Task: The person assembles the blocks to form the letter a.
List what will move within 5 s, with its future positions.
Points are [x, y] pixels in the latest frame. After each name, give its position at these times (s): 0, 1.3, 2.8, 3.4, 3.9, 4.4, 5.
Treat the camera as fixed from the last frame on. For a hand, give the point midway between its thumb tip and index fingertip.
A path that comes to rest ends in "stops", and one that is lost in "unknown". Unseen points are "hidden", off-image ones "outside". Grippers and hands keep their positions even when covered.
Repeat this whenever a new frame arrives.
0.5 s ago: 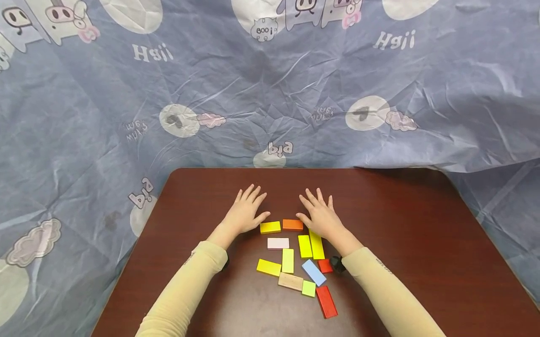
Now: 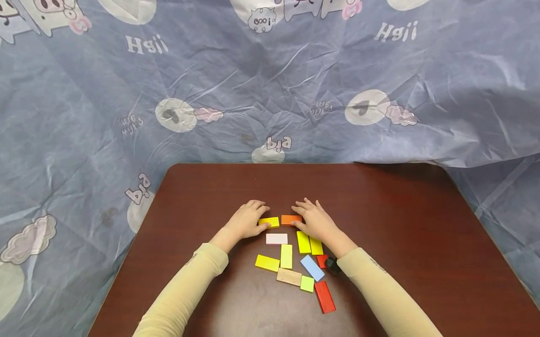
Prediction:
yellow rectangular block: [269, 223] [271, 206] stops
orange block: [291, 220] [296, 207] [288, 202] stops
long yellow block: [316, 243] [316, 243] [316, 243] [316, 238] [315, 237] [311, 222] [308, 219]
left hand: [276, 217] [278, 207] stops
right hand: [298, 216] [302, 210] [301, 200] [321, 231] [319, 228] [315, 213] [314, 215]

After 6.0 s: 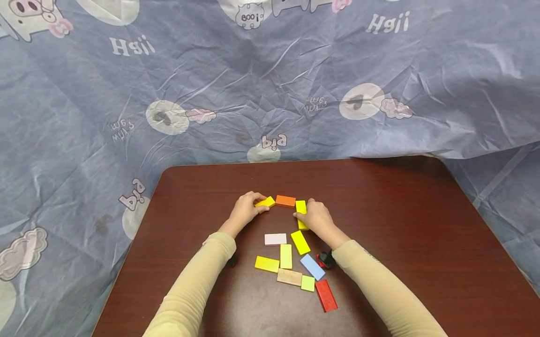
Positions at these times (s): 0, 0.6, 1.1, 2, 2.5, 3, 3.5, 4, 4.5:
left hand: [274, 204] [273, 204] [274, 200] [281, 239] [276, 236] [275, 235] [300, 243] [282, 235] [279, 234]

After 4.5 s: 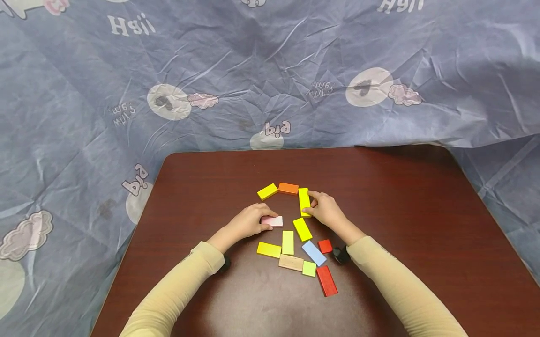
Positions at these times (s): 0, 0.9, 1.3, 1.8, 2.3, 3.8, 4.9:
yellow rectangular block: [303, 229] [303, 229] [303, 229] [303, 230] [299, 227] [292, 223] [291, 223]
left hand: [281, 223] [283, 225] [288, 223] [307, 225] [299, 227] [285, 219] [273, 226]

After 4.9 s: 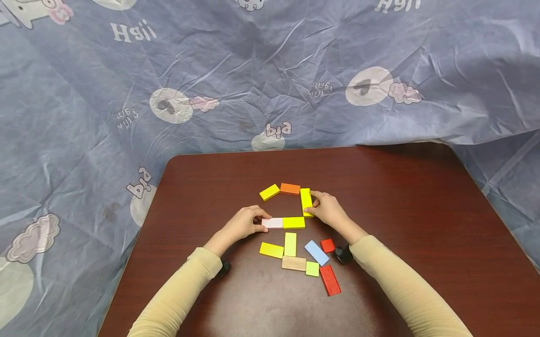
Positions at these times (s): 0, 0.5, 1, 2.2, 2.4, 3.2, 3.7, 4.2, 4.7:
small red square block: [328, 245] [328, 245] [327, 246] [312, 224] [312, 224] stops
right hand: [313, 200] [326, 211] [335, 246] [321, 226] [320, 226] [316, 225] [317, 224] [319, 228] [322, 254]

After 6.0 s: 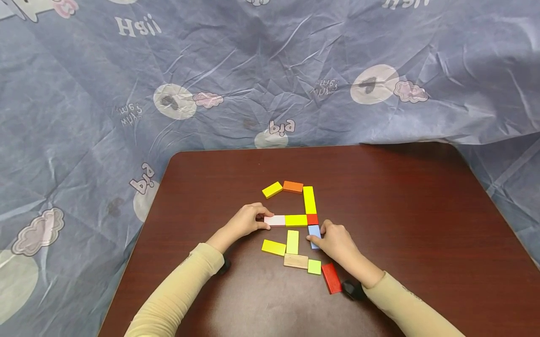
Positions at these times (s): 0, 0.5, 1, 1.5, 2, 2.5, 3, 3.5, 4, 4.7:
left hand: [278, 223] [278, 223] [277, 223] [277, 223] [277, 223] [277, 222] [277, 222] [276, 219] [283, 244] [277, 243]
right hand: [322, 238] [321, 237] [321, 237] [324, 223] [318, 221] stops

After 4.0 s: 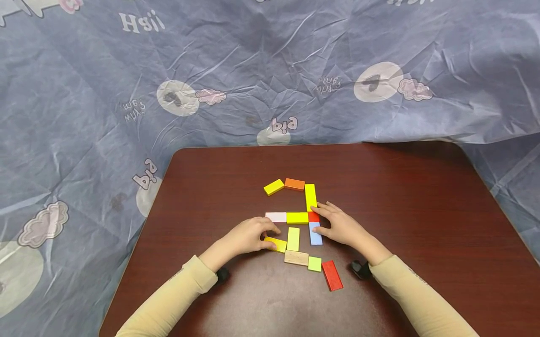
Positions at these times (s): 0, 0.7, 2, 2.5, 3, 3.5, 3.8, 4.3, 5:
yellow rectangular block: [275, 244] [271, 243] [260, 233] [259, 231] stops
left hand: [284, 241] [278, 241] [267, 236] [266, 233] [266, 231] [266, 231] [268, 230] [293, 250] [301, 261]

